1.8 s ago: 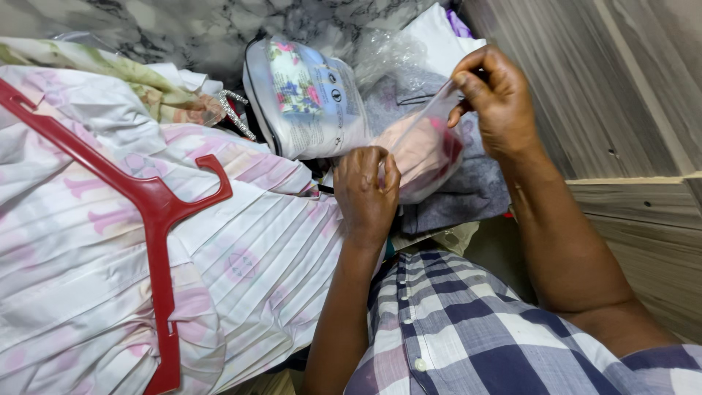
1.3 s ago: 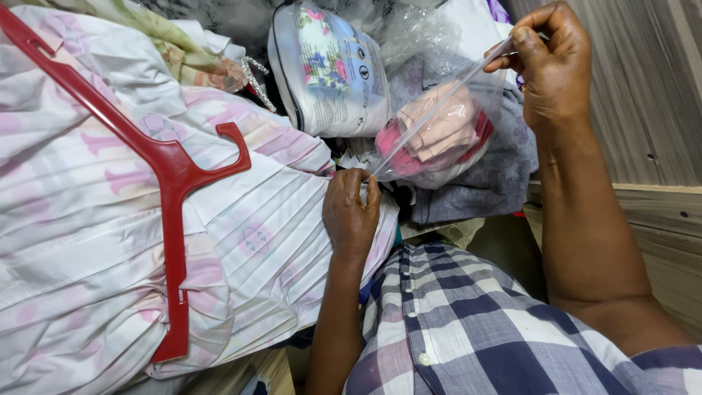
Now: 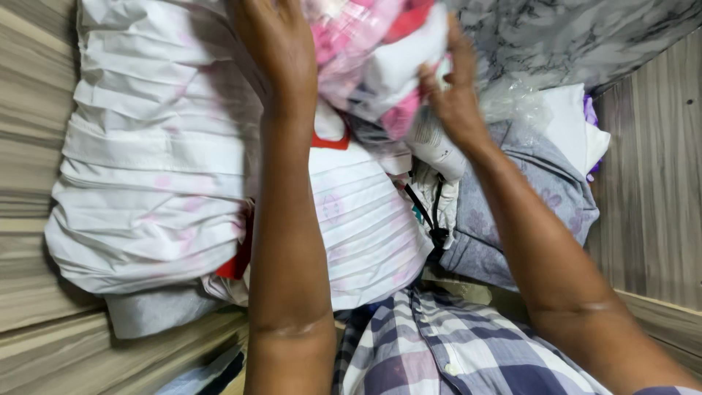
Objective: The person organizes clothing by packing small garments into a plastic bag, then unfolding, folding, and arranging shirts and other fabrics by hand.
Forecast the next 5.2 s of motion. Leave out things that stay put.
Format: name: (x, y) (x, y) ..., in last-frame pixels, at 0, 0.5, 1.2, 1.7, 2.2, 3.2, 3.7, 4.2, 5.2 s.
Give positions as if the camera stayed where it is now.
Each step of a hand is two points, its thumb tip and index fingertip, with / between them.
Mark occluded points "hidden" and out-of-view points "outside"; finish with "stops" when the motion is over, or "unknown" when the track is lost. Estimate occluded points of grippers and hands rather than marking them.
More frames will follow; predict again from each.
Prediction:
grey flower-print garment: (532, 197) (532, 197) (534, 208) (590, 218) (530, 212) (646, 250) (621, 264) outside outside
left hand: outside (364, 62)/(328, 21) (467, 194)/(475, 189) (482, 212)/(489, 209) (477, 210)/(486, 206) (499, 203)/(506, 185) (488, 243)/(490, 234) (467, 212)/(497, 211) (487, 239)/(494, 225)
right hand: (421, 70)/(449, 22) (464, 104)/(467, 84) (568, 192)/(590, 179) (489, 132)/(500, 115) (563, 183)/(566, 182) outside outside/(696, 185) outside outside

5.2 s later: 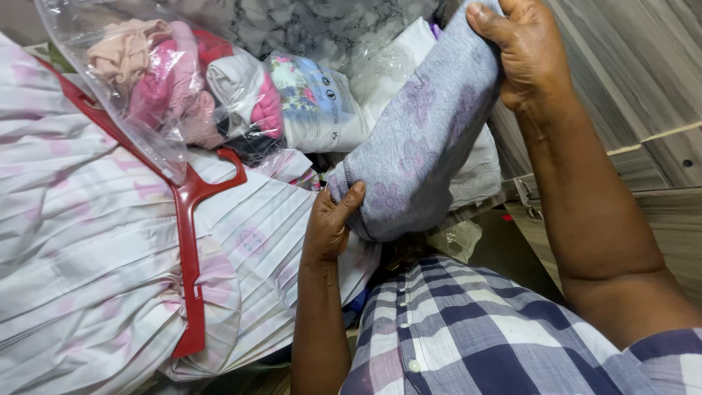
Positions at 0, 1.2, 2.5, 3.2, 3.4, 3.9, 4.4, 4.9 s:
grey flower-print garment: (422, 137) (384, 141) (396, 114) (433, 132) (419, 111) (433, 129) (432, 132) (426, 137)
left hand: (358, 189)/(365, 173) (314, 152)/(297, 139) (296, 156)/(301, 89) (347, 130)/(337, 106) (364, 115)/(351, 95) (389, 181)/(394, 170) (408, 188)/(393, 165) (407, 186)/(390, 158)
right hand: (476, 6)/(473, 6) (469, 71)/(470, 60) (497, 67)/(482, 48) (497, 62)/(499, 48) (463, 54)/(469, 41) (488, 147)/(484, 144) (454, 152)/(466, 136) (439, 159)/(447, 127)

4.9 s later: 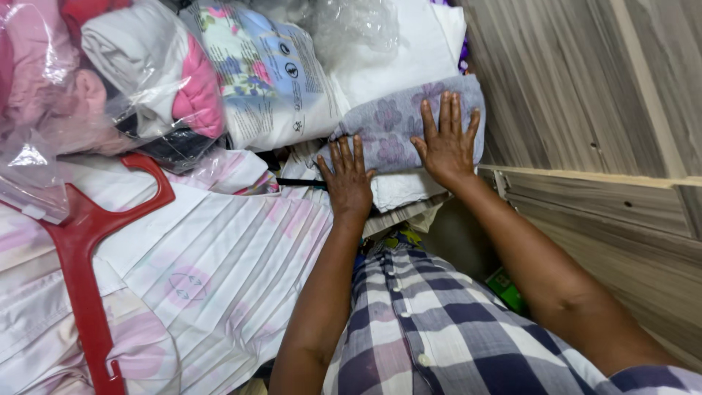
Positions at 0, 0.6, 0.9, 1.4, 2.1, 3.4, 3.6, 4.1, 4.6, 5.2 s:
grey flower-print garment: (404, 123) (397, 152) (412, 177) (408, 165) (335, 149) (296, 160) (291, 166) (386, 102) (374, 62) (356, 44)
white garment with gathered waistband: (406, 57) (406, 57) (406, 57) (406, 57) (418, 73) (517, 134) (568, 151) (557, 162) (520, 127) (457, 244)
left hand: (375, 171)/(355, 137) (365, 181)/(355, 140) (357, 165)/(335, 143) (337, 151)/(376, 133) (320, 202)/(308, 166) (283, 212)/(278, 171) (271, 214)/(270, 171) (363, 143)/(353, 99) (360, 78)/(330, 64) (318, 156)/(372, 138)
right hand: (413, 139)/(427, 101) (397, 155)/(391, 127) (432, 161)/(416, 131) (424, 156)/(425, 127) (421, 70)/(450, 47) (550, 159)/(549, 130) (560, 170)/(560, 131) (566, 186)/(569, 145) (587, 165)/(599, 131) (561, 120)/(558, 118)

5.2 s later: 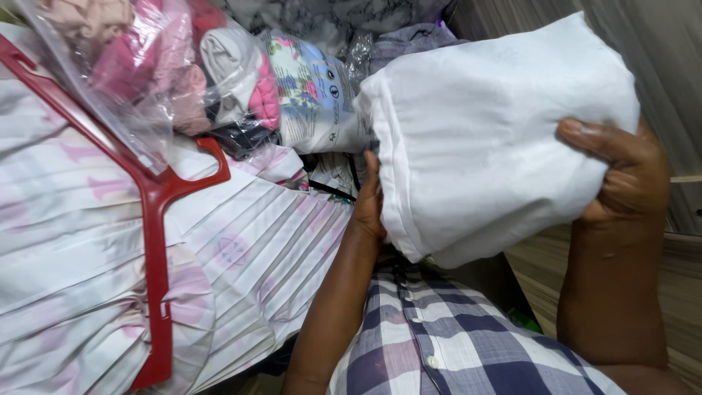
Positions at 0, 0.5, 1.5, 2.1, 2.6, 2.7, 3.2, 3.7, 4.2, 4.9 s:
white garment with gathered waistband: (494, 143) (506, 123) (431, 170) (431, 147) (441, 141) (436, 145) (476, 91) (427, 106) (396, 157) (407, 147)
left hand: (367, 157)/(411, 151) (351, 184)/(345, 135) (333, 168)/(334, 147) (339, 159)/(325, 117) (357, 189)/(345, 142) (352, 175)/(342, 131) (276, 118)/(272, 67) (286, 146)/(287, 105) (248, 141)/(260, 112) (259, 139)/(282, 120)
right hand: (571, 129)/(569, 128) (648, 127)/(625, 114) (523, 108)/(507, 112) (532, 104)/(525, 71) (543, 99)/(526, 68) (535, 100)/(514, 68) (648, 35)/(628, 24) outside (505, 79)/(497, 78) (552, 71)/(526, 78)

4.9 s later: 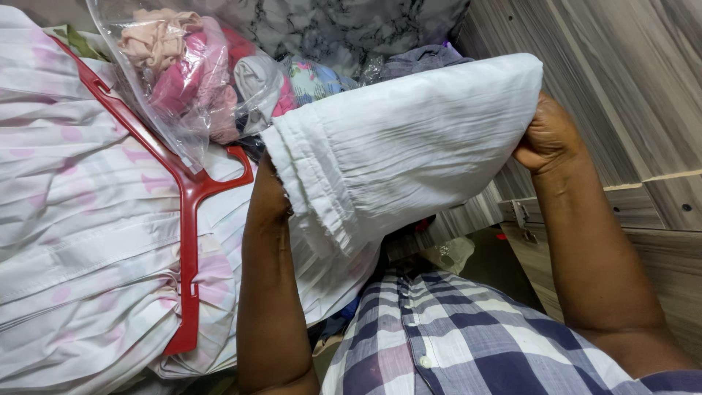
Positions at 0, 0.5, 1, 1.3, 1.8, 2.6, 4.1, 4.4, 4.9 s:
white garment with gathered waistband: (400, 148) (402, 142) (447, 97) (473, 41) (436, 97) (418, 112) (407, 158) (420, 99) (409, 101)
cream folded garment: (429, 192) (429, 192) (429, 192) (429, 192) (429, 192) (429, 192) (429, 192) (429, 192) (462, 121)
left hand: (280, 138)/(298, 127) (278, 117)/(309, 111) (375, 68)/(367, 68) (368, 42)/(358, 16) (385, 79)/(372, 70) (414, 133)/(395, 140) (388, 159)/(380, 149) (388, 139)/(373, 131) (416, 146)/(393, 124)
right hand: (506, 81)/(488, 87) (500, 100)/(471, 107) (517, 58)/(517, 57) (533, 90)/(564, 31) (487, 109)/(493, 109) (465, 122)/(482, 117) (421, 147)/(420, 139) (444, 94)/(450, 85) (471, 111)/(475, 112)

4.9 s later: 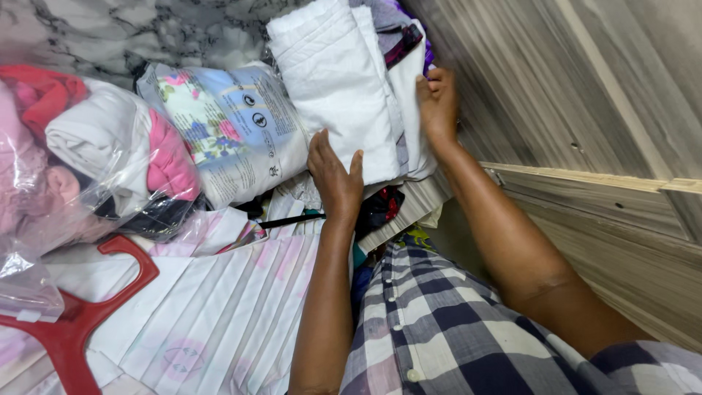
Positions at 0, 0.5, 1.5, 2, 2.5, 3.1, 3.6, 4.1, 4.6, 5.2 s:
grey flower-print garment: (386, 27) (386, 27) (386, 27) (386, 27) (386, 27) (282, 149) (305, 171) (322, 215) (284, 232) (458, 318)
white garment with gathered waistband: (335, 93) (324, 88) (324, 88) (324, 88) (340, 111) (383, 115) (431, 135) (471, 149) (424, 166) (278, 216)
cream folded garment: (410, 104) (397, 65) (400, 108) (408, 104) (300, 143) stops
left hand: (360, 154)/(322, 132) (390, 154)/(365, 113) (396, 137)/(337, 114) (385, 137)/(336, 111) (349, 155)/(311, 153) (317, 160)/(344, 160) (335, 158)/(368, 148) (353, 186)/(355, 167) (354, 192)/(359, 168) (332, 217)/(334, 189)
right hand: (418, 82)/(423, 80) (390, 105)/(392, 102) (379, 91)/(399, 99) (417, 78)/(424, 88) (363, 122)/(401, 88) (413, 119)/(402, 111) (439, 147)/(421, 133) (423, 181)/(406, 159) (436, 185)/(423, 154) (278, 297)/(254, 230)

